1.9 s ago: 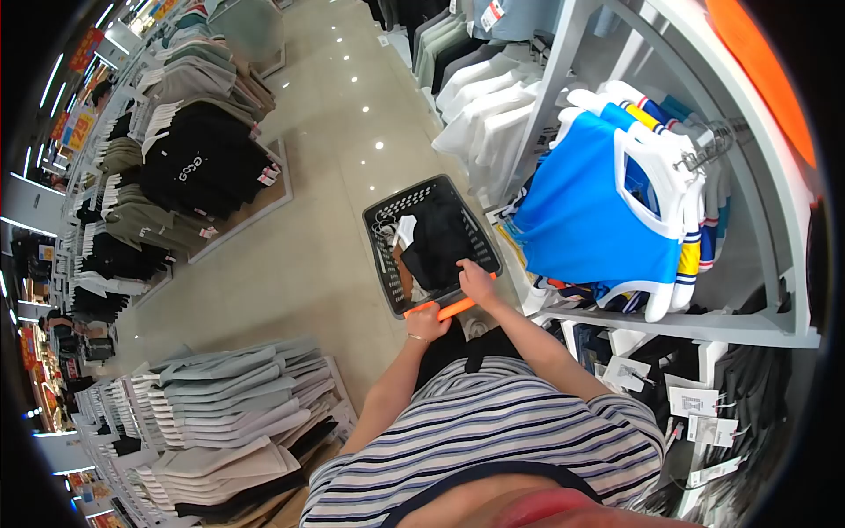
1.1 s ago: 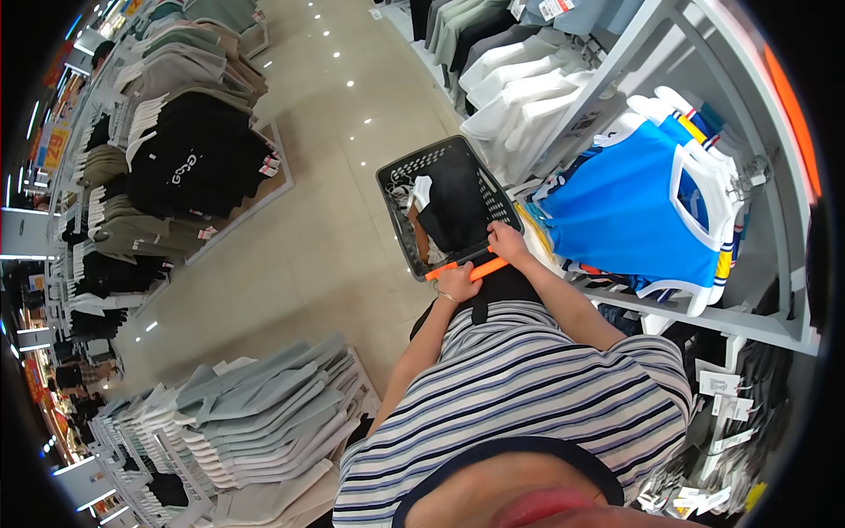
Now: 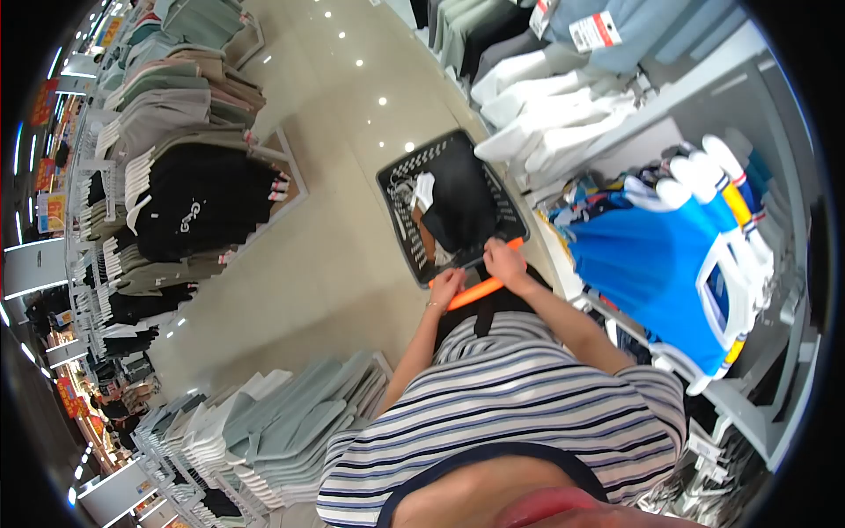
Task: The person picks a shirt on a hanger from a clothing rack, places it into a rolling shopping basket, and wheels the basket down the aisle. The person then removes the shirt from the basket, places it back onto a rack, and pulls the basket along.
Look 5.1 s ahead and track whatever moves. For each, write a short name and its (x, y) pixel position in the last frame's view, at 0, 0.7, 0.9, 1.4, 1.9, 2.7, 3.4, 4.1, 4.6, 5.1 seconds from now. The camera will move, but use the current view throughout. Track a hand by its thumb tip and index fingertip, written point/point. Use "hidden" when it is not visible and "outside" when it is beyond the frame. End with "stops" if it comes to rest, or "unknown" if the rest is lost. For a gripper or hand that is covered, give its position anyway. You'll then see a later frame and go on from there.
dark rolling shopping basket with orange handle: (452, 211) (433, 160) (430, 152) (429, 159) (440, 178) (442, 191) stops
black shirt on white hanger: (457, 202) (454, 194) (457, 193) (459, 191) (458, 186) (540, 170) (616, 209) (592, 231) (583, 153) (534, 150)
left hand: (463, 270)/(463, 280) (446, 211)/(426, 214) (447, 209)/(427, 213) (441, 214)/(432, 214) (453, 225)/(439, 220) (494, 193)/(495, 186) (562, 143)/(570, 134) (568, 222)/(576, 195) (534, 251)/(546, 198) (442, 172)/(471, 135)
right hand: (489, 253)/(490, 249) (476, 224)/(476, 218) (475, 218)/(474, 212) (475, 218)/(475, 212) (477, 218)/(477, 214) (603, 261)/(609, 212) (657, 363)/(689, 287) (606, 292)/(666, 255) (548, 212)/(619, 204) (697, 251)/(749, 289)

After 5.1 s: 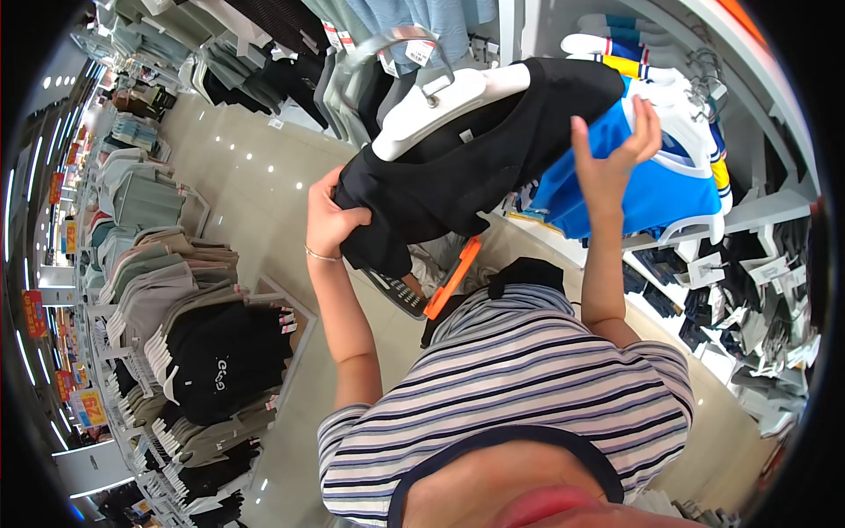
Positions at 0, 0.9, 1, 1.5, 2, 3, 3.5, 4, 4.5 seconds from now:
dark rolling shopping basket with orange handle: (412, 261) (412, 261) (412, 261) (409, 227) (388, 224) (296, 204) (263, 184) (239, 174) (214, 166)
black shirt on white hanger: (462, 165) (516, 189) (513, 205) (512, 221) (464, 195) (367, 184) (319, 141) (288, 122) (270, 121)
left hand: (365, 213)/(368, 177) (422, 202)/(425, 172) (430, 217)/(435, 192) (477, 260)/(445, 232) (458, 248)/(442, 256) (353, 185)/(345, 197) (300, 173)/(295, 184) (265, 167)/(260, 178) (236, 161)/(233, 171)
right hand: (577, 119)/(637, 98) (606, 168)/(618, 139) (593, 190)/(597, 161) (572, 205)/(574, 190) (505, 187)/(507, 171) (383, 160)/(391, 150) (332, 126)/(339, 122) (284, 109)/(291, 108) (260, 115)/(267, 110)

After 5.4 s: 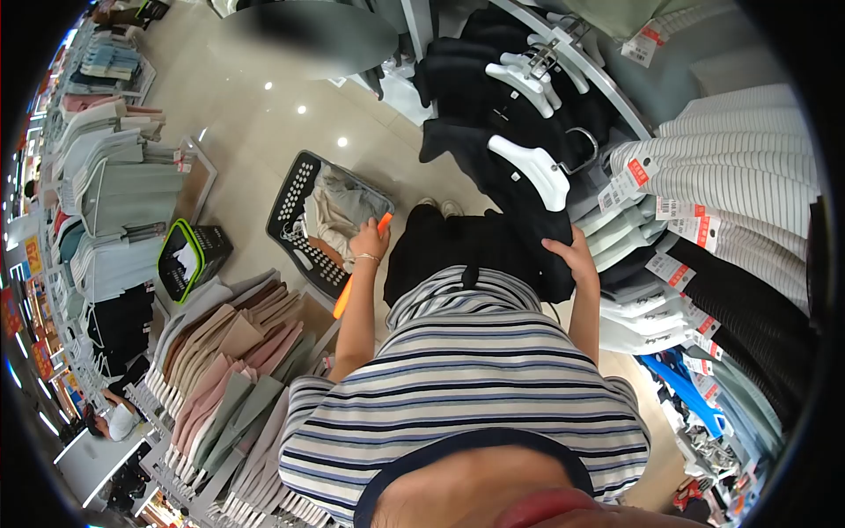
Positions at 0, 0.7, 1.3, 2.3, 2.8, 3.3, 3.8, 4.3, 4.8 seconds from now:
dark rolling shopping basket with orange handle: (330, 224) (325, 226) (326, 225) (319, 224) (326, 218) (322, 217) (319, 215) (319, 213) (314, 209)
black shirt on white hanger: (512, 195) (480, 143) (494, 120) (479, 126) (472, 127) stops
left hand: (389, 226)/(375, 226) (377, 223)/(370, 230) (376, 221)/(370, 228) (386, 229)/(376, 236) (403, 222)/(392, 231) (398, 230)/(384, 229) (388, 240)/(378, 242) stops
right hand: (546, 241)/(547, 224) (525, 165)/(525, 150) (531, 151)/(533, 140) (511, 188)/(535, 182) (498, 200)/(498, 204) (424, 195)/(416, 183) (389, 236)/(384, 232) stops

